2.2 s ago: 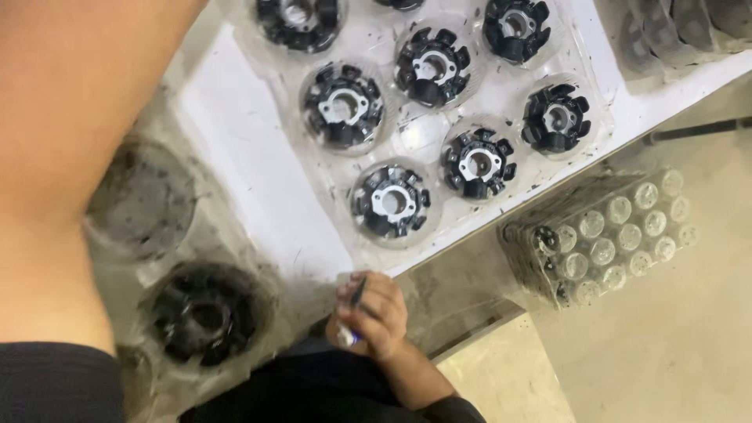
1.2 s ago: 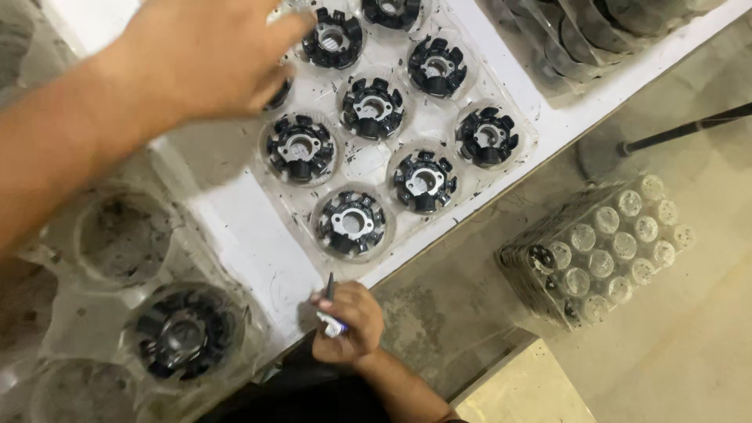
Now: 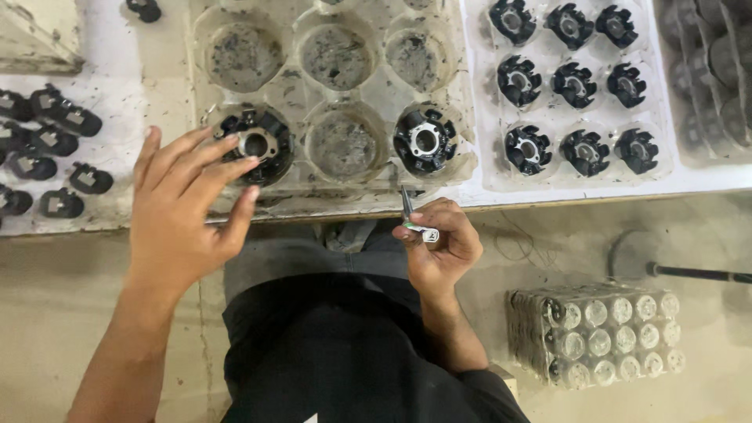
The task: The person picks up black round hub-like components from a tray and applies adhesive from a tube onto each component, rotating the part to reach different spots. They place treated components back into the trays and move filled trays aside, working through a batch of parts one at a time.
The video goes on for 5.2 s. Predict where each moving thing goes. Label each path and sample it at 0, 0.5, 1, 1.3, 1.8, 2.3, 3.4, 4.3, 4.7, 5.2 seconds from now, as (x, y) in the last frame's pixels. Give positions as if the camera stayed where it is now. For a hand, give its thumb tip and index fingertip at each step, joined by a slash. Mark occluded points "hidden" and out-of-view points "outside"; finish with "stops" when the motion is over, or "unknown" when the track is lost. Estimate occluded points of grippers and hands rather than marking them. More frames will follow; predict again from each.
adhesive tube with nozzle: (417, 228) (392, 225) (399, 207) (358, 225) (355, 241) (360, 236) (372, 231) (369, 225) (434, 214) (486, 211)
black round stator hub: (253, 146) (255, 149) (195, 169) (198, 165) (268, 201) (286, 192) (289, 188) (294, 183) (247, 121) (249, 131)
left hand: (251, 189)/(248, 164) (298, 184)/(255, 158) (201, 212)/(180, 152) (145, 180)/(186, 99) (271, 211)/(304, 164) (282, 184)/(314, 155) (234, 153)/(294, 140) (246, 151)/(298, 144) (236, 68)/(247, 77) (317, 116)/(319, 102)
right hand: (394, 225)/(419, 222) (374, 225)/(391, 218) (388, 210)/(399, 199) (338, 227)/(354, 217) (335, 244)/(350, 232) (339, 241)/(360, 234) (361, 230)/(364, 219) (364, 225)/(362, 216) (430, 217)/(430, 202) (480, 213)/(487, 200)

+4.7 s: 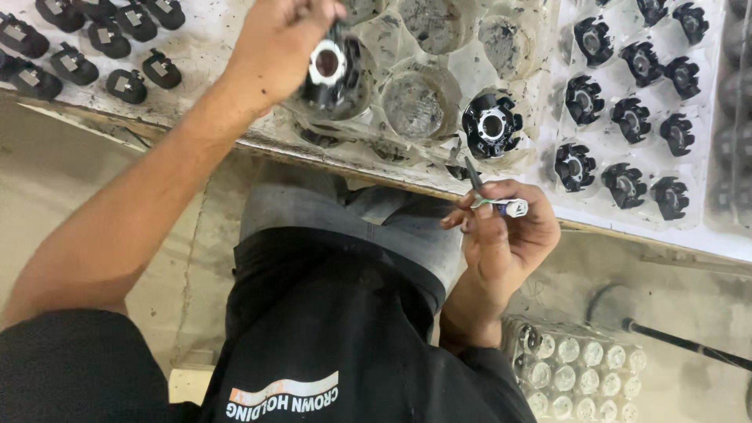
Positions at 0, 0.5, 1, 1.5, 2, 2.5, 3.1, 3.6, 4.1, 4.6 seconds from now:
adhesive tube with nozzle: (493, 202) (535, 214) (565, 230) (528, 228) (478, 225) (466, 228) (464, 228) (482, 232) (475, 229) (471, 227)
black round stator hub: (327, 63) (330, 74) (333, 86) stops
black round stator hub: (491, 125) (491, 125) (508, 136) (519, 172) (450, 135) (450, 154) (449, 147) (437, 145) (431, 160) (430, 158)
left hand: (332, 7)/(338, 20) (401, 77)/(406, 64) (520, 167)/(501, 127) (490, 216)/(490, 115) (421, 131)/(460, 98) (443, 180)/(476, 135) (448, 165)/(475, 129) (402, 111)/(452, 100) (403, 121)/(445, 124) (400, 114)/(444, 124)
right hand: (489, 203)/(492, 190) (531, 215)/(539, 204) (560, 230)/(571, 216) (522, 229)/(532, 213) (476, 231)/(473, 212) (462, 230)/(454, 220) (465, 230)/(455, 221) (477, 233)/(473, 224) (470, 225)/(465, 222) (469, 222)/(461, 215)

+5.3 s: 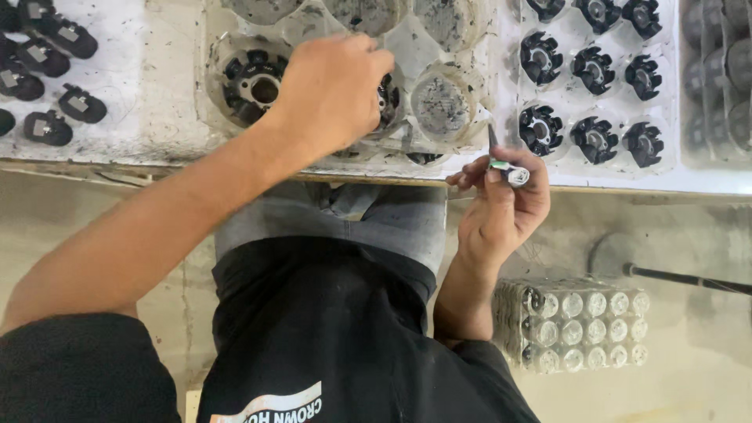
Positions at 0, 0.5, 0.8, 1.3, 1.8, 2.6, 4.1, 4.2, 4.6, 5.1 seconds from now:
adhesive tube with nozzle: (504, 168) (472, 129) (455, 108) stops
clear tray full of hubs: (595, 55) (595, 55) (595, 55) (589, 21) (551, 42) outside outside stops
mostly empty clear plastic tray: (353, 35) (353, 35) (353, 35) (353, 35) (353, 35) (353, 35) (353, 35) (353, 35) (353, 35) outside
left hand: (370, 86)/(387, 67) (386, 106)/(412, 88) outside outside outside outside unknown
right hand: (495, 167)/(501, 150) (449, 119)/(454, 91) (561, 135)/(565, 133) (526, 209)/(514, 212) (511, 218)/(505, 211) (664, 138)/(654, 128) outside outside outside outside

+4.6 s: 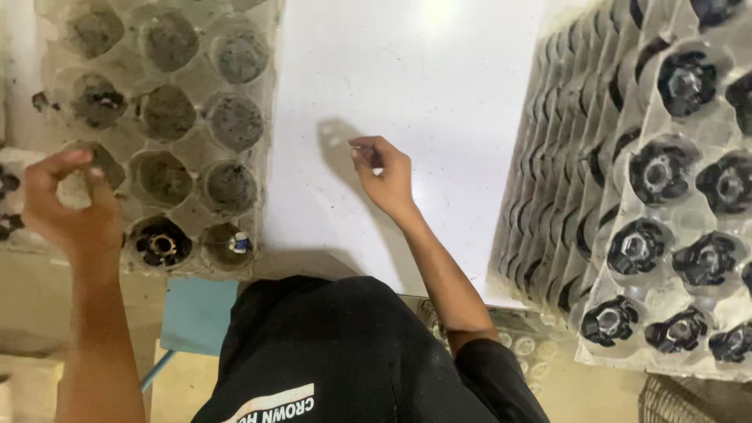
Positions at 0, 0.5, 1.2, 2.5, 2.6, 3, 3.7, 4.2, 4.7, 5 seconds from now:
mostly empty clear plastic tray: (167, 115) (182, 121) (346, 117) (408, 125) (387, 113) stops
left hand: (91, 182)/(80, 166) (139, 268)/(116, 269) (224, 217)/(222, 216) (231, 233)/(232, 213) (212, 235)/(214, 214) (131, 220)/(133, 199) outside outside outside outside
right hand: (355, 151)/(354, 141) (249, 99)/(243, 69) (413, 129)/(419, 118) (434, 227)/(440, 218) (418, 224)/(422, 216) (261, 196)/(256, 187) (6, 220)/outside (23, 245)/(38, 233) (28, 244)/(55, 234) (13, 242)/(34, 231)

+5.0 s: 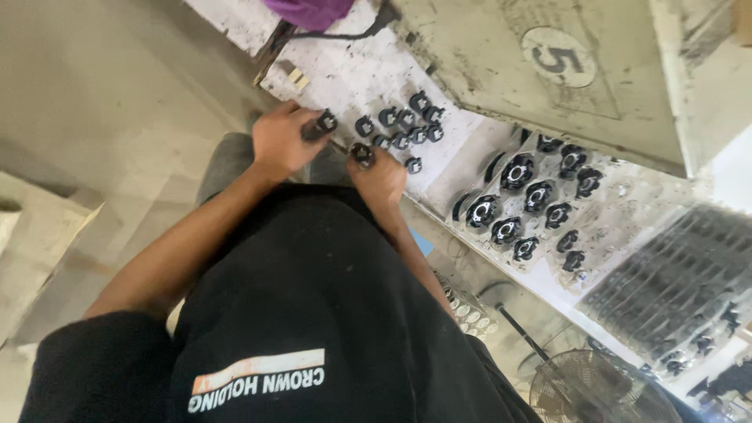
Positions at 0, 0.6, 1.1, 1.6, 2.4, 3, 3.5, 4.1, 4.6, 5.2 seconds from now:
small black coil: (324, 123) (21, 53) outside outside outside outside stops
small black coil: (362, 153) (201, 68) outside hidden outside outside stops
small black coil: (364, 126) (364, 126) (364, 126) (364, 126) (364, 126) (364, 126) (364, 126) (367, 139) (369, 139) (287, 107)
small black coil: (382, 142) (382, 142) (382, 142) (382, 142) (382, 142) (382, 142) (382, 142) (381, 152) (380, 161) (387, 156)
left hand: (326, 135)/(317, 115) (71, 75)/(40, 46) outside outside outside unknown
right hand: (350, 156)/(365, 152) (231, 80)/(249, 65) outside outside outside outside (339, 176)/(347, 180) (390, 141)/(388, 170) (381, 151)/(391, 167) (391, 173)/(397, 171)

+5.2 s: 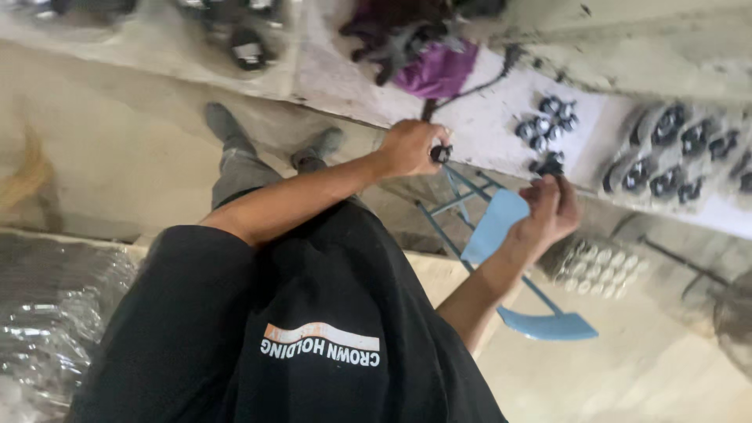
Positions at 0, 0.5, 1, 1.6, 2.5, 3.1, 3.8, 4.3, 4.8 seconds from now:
small black coil: (439, 153) (172, 126) outside outside outside outside outside hidden hidden
small black coil: (549, 166) outside outside outside hidden hidden hidden hidden hidden
left hand: (441, 164)/(447, 142) (183, 143)/(161, 116) outside outside outside outside outside unknown
right hand: (551, 177)/(551, 171) outside outside outside outside outside outside (594, 193)/(606, 190) (514, 131)/(523, 149)

